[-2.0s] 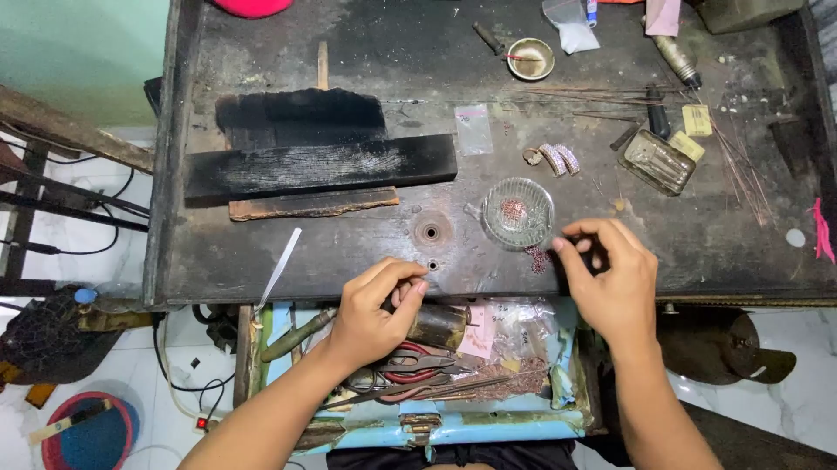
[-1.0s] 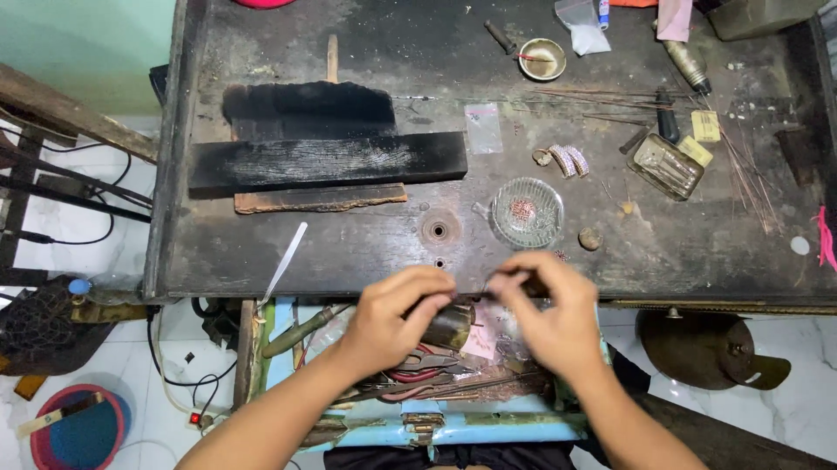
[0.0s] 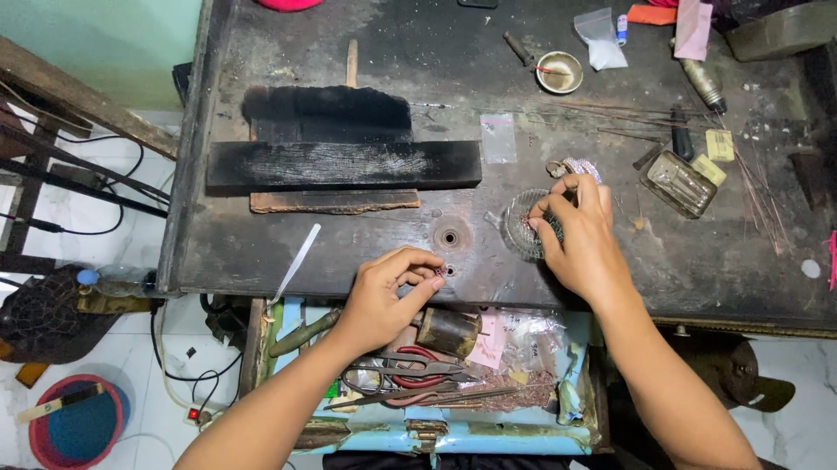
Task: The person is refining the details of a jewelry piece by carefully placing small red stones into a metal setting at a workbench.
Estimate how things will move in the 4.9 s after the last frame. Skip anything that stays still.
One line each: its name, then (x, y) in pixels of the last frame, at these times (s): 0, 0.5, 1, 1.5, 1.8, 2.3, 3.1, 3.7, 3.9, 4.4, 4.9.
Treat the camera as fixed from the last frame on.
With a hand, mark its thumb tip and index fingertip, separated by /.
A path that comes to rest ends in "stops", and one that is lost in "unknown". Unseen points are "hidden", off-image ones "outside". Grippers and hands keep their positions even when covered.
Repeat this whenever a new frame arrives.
red cluster jewelry setting: (439, 272) (440, 268) (449, 257) (457, 244) (455, 241) (456, 243) (457, 241) (456, 241) (459, 243) (470, 284) (474, 287)
tiny reddish stone: hidden (501, 239) (543, 298) (536, 289) hidden hidden hidden hidden hidden (501, 297) (485, 295)
left hand: (437, 281)/(441, 265) (436, 278)/(442, 259) (450, 268)/(457, 246) (461, 253)/(465, 238) (459, 249)/(463, 234) (461, 251)/(465, 236) (462, 250)/(466, 236) (462, 251)/(466, 236) (462, 255)/(468, 236) (468, 298)/(476, 275) (469, 301)/(476, 276)
right hand: (536, 224)/(538, 221) (503, 240)/(505, 229) (544, 301)/(548, 291) (545, 299)/(550, 281) (542, 305)/(549, 284) (539, 318)/(535, 310) (531, 310)/(533, 305) (523, 306)/(534, 299) (521, 306)/(534, 290) (506, 301)/(511, 297) (494, 299)/(491, 297)

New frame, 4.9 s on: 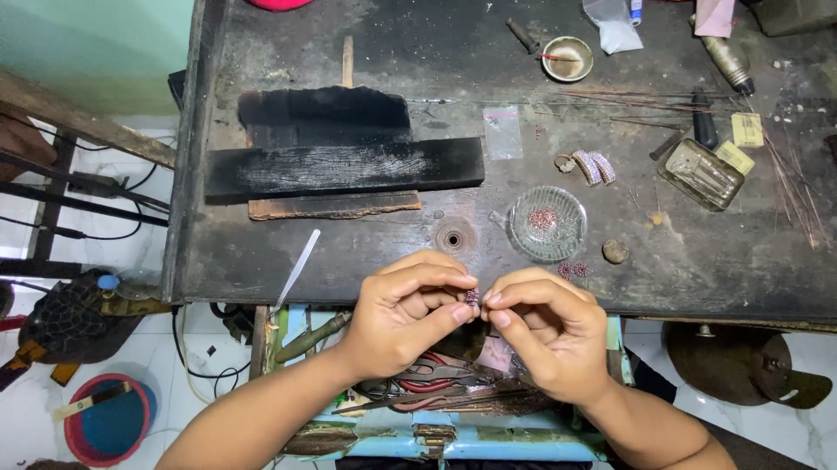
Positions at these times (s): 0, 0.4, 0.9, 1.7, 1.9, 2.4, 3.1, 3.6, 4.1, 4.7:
right hand: (495, 309)/(492, 307) (493, 308)/(493, 306) (490, 309)/(506, 297) (489, 305)/(509, 289) (490, 302)/(509, 287) (487, 307)/(510, 293) (482, 314)/(509, 303) (484, 312)/(507, 296) (489, 305)/(512, 286) (488, 299)/(509, 284)

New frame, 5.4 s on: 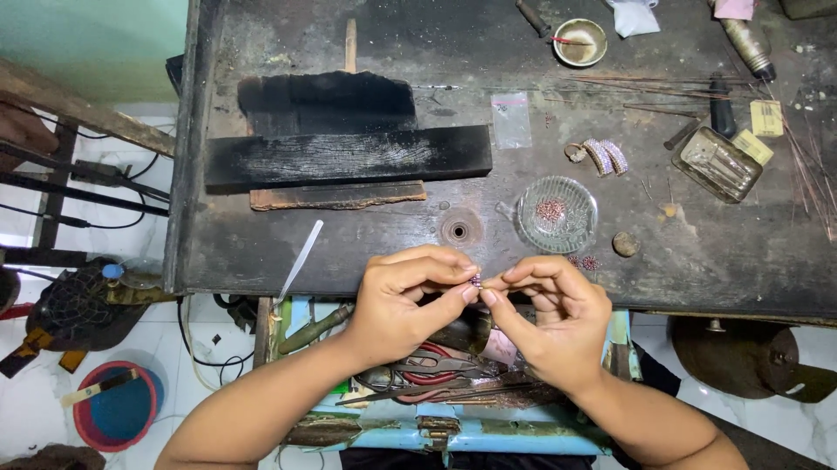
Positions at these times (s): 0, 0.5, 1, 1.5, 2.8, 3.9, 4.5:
red cluster jewelry setting: (476, 281) (474, 286) (471, 280) (450, 233) (452, 235) (464, 282) (465, 284)
left hand: (473, 292)/(472, 282) (473, 297)/(469, 287) (469, 287)/(464, 278) (445, 238)/(443, 230) (446, 240)/(444, 238) (456, 291)/(458, 276) (461, 290)/(461, 278)
right hand: (486, 295)/(510, 280) (485, 302)/(509, 287) (501, 279)/(519, 254) (525, 289)/(528, 268) (504, 293)/(504, 290) (477, 297)/(488, 297) (479, 297)/(490, 300)

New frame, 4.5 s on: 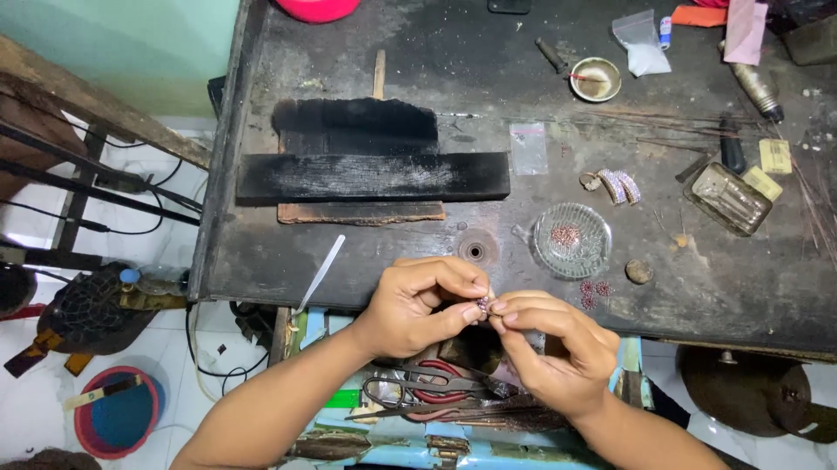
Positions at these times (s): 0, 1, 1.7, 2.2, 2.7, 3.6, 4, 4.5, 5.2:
red cluster jewelry setting: (483, 305) (484, 309) (483, 309) (483, 312) (483, 306) (460, 254) (466, 262) (472, 265) (473, 263)
left hand: (478, 311)/(479, 299) (477, 314)/(477, 307) (475, 314)/(475, 307) (483, 313)/(480, 313) (482, 308)/(479, 308) (453, 260)/(456, 253) (457, 269)/(453, 271) (465, 270)/(468, 260) (465, 271)/(468, 259)
right hand: (496, 318)/(507, 321) (491, 321)/(509, 322) (500, 320)/(508, 314) (495, 319)/(506, 317) (494, 313)/(505, 312) (522, 333)/(517, 324) (501, 274)/(500, 278) (487, 272)/(493, 271) (489, 267)/(495, 268)

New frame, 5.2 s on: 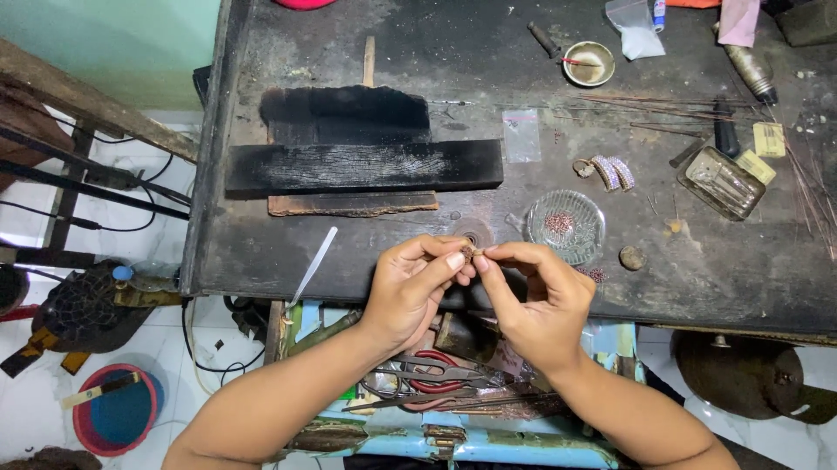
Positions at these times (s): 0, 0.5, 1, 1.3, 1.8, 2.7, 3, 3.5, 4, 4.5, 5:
red cluster jewelry setting: (468, 252) (468, 249) (468, 248) (468, 247) (463, 246) (461, 244) (461, 245) (462, 245) (462, 246) (478, 253) (520, 262)
left hand: (460, 260)/(463, 249) (460, 257)/(461, 245) (461, 256)/(462, 247) (462, 255)/(461, 246) (455, 253)/(458, 241) (454, 251)/(458, 243) (453, 250)/(455, 242) (454, 250)/(457, 244) (453, 252)/(454, 249) (469, 260)/(471, 240) (517, 263)/(514, 255)
right hand: (484, 255)/(490, 256) (483, 251)/(489, 252) (480, 251)/(486, 254) (479, 250)/(485, 253) (470, 254)/(469, 257) (468, 253)/(469, 257) (468, 252)/(473, 254) (468, 251)/(471, 257) (467, 254)/(472, 260) (491, 256)/(500, 235) (513, 265)/(531, 261)

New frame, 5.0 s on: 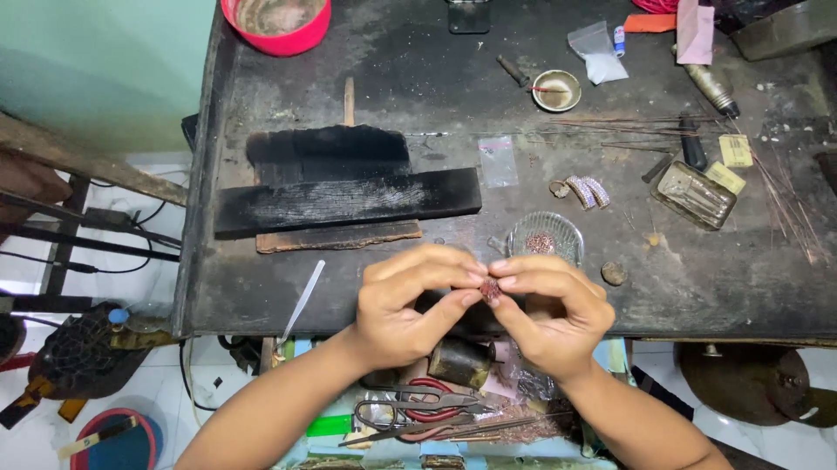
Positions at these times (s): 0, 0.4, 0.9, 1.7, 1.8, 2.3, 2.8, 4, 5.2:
red cluster jewelry setting: (490, 289) (474, 315) (472, 324) (470, 323) (469, 324) (468, 323) (465, 322) (463, 323) (477, 274)
left hand: (485, 291)/(482, 283) (459, 326)/(456, 314) (453, 339)/(456, 327) (453, 341)/(462, 328) (455, 336)/(462, 327) (456, 335)/(461, 328) (454, 337)/(460, 330) (447, 342)/(457, 331) (460, 290)/(462, 279)
right hand: (487, 291)/(504, 286) (477, 322)/(491, 312) (476, 328)/(487, 321) (468, 324)/(481, 324) (468, 323)/(481, 322) (469, 324)/(480, 324) (472, 323)/(478, 323) (465, 317)/(474, 327) (478, 277)/(496, 270)

